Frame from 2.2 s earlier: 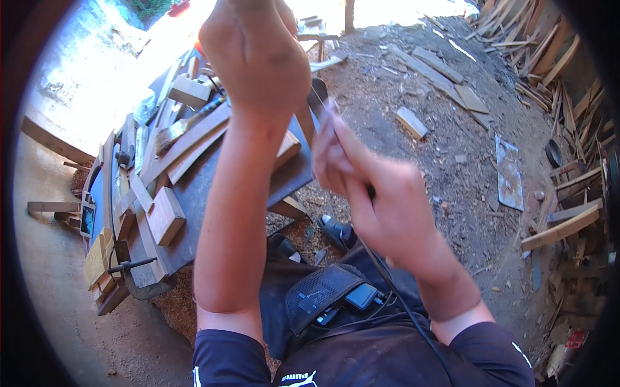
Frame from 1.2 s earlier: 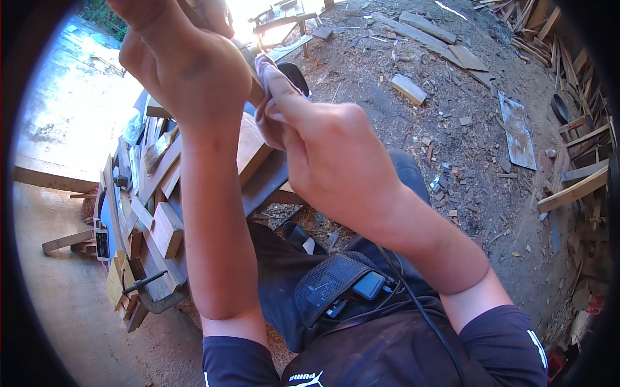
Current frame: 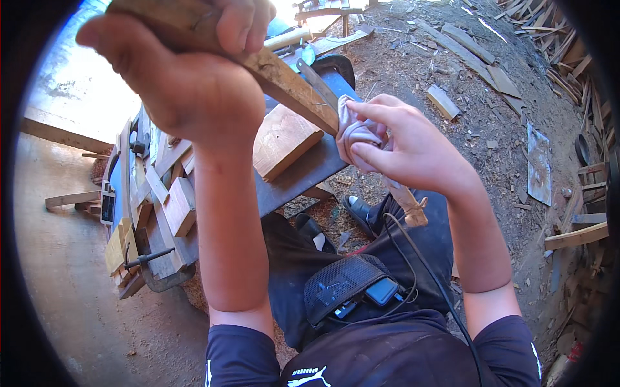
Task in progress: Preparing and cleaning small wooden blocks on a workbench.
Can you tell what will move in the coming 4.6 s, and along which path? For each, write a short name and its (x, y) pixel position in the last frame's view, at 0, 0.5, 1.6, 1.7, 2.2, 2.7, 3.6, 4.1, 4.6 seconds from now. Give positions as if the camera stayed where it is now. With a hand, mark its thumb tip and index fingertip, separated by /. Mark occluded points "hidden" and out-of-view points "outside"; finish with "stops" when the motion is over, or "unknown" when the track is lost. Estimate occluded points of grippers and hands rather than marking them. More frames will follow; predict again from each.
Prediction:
long narrow wooden stick: (271, 75) (310, 66) (311, 76) (307, 75) (308, 85) (338, 108) (333, 51) (269, 60) (342, 117)
metal file wrapped in pale cloth: (358, 137) (369, 140) (369, 140) (369, 140) (369, 140) (369, 140) (369, 140) (371, 143) (416, 141)
right hand: (363, 143)/(353, 113) (359, 88)/(344, 66) (341, 97)/(325, 84) (341, 99)/(323, 83) (343, 99)/(334, 86) (353, 95)/(359, 84) (375, 76)/(370, 64) (379, 148)/(378, 121) (444, 104)/(407, 109)

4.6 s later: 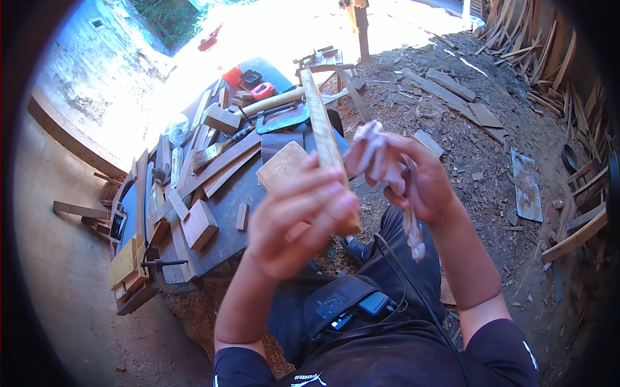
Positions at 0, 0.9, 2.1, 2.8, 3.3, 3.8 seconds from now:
long narrow wooden stick: (325, 140) (337, 156) (302, 134) (312, 134) (299, 146) hidden
metal file wrapped in pale cloth: (378, 160) (357, 136) (357, 176) (334, 156) (327, 173) (325, 150)
left hand: (341, 198)/(341, 187) (364, 248)/(375, 242) (214, 76)/(261, 90) (279, 8)/(302, 63) (246, 23)/(281, 67) outside/(319, 27)
right hand: (398, 134)/(374, 142) (342, 157)/(342, 139) (373, 191)/(361, 147) (347, 156)/(336, 129) (338, 175)/(327, 145) (336, 147)/(332, 120)

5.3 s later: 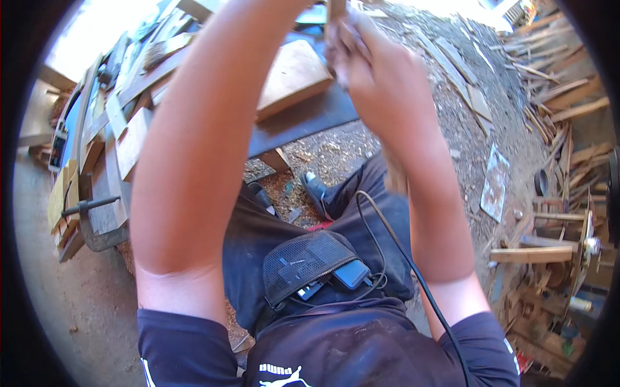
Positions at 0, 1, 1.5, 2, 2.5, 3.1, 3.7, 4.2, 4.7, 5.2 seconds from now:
long narrow wooden stick: (336, 10) (351, 3) (337, 3) outside (335, 3) outside (375, 5) (380, 2) (380, 3) outside
metal file wrapped in pale cloth: (344, 50) (359, 45) (347, 56) (349, 45) (369, 123) (355, 81) (374, 86) stops
right hand: (357, 49)/(350, 26) (347, 62)/(349, 29) (332, 71)/(331, 45) (345, 54)/(347, 20) (365, 136)/(375, 82) (352, 92)/(350, 68) (333, 63)/(356, 46) (336, 62)/(356, 57) (339, 59)/(349, 53) (362, 34)/(362, 42)

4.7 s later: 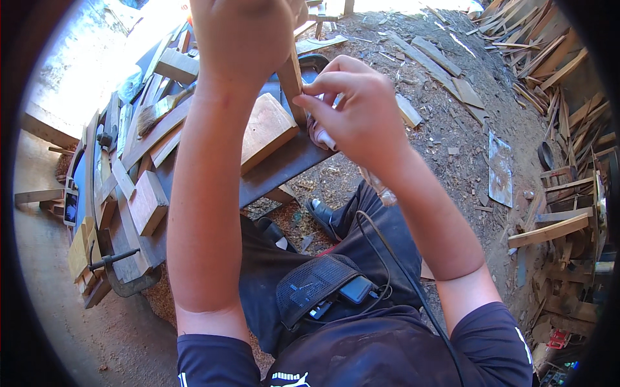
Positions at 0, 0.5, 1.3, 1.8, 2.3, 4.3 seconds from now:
long narrow wooden stick: (290, 70) (277, 63) (271, 73) (288, 70) hidden hidden
metal file wrapped in pale cloth: (323, 131) (323, 131) (369, 136) (307, 130) (313, 131) hidden
right hand: (300, 103)/(309, 93) (323, 67)/(327, 73) (370, 142)/(370, 125) (326, 150)/(322, 107) (337, 136)/(324, 94) (348, 134)/(329, 102)

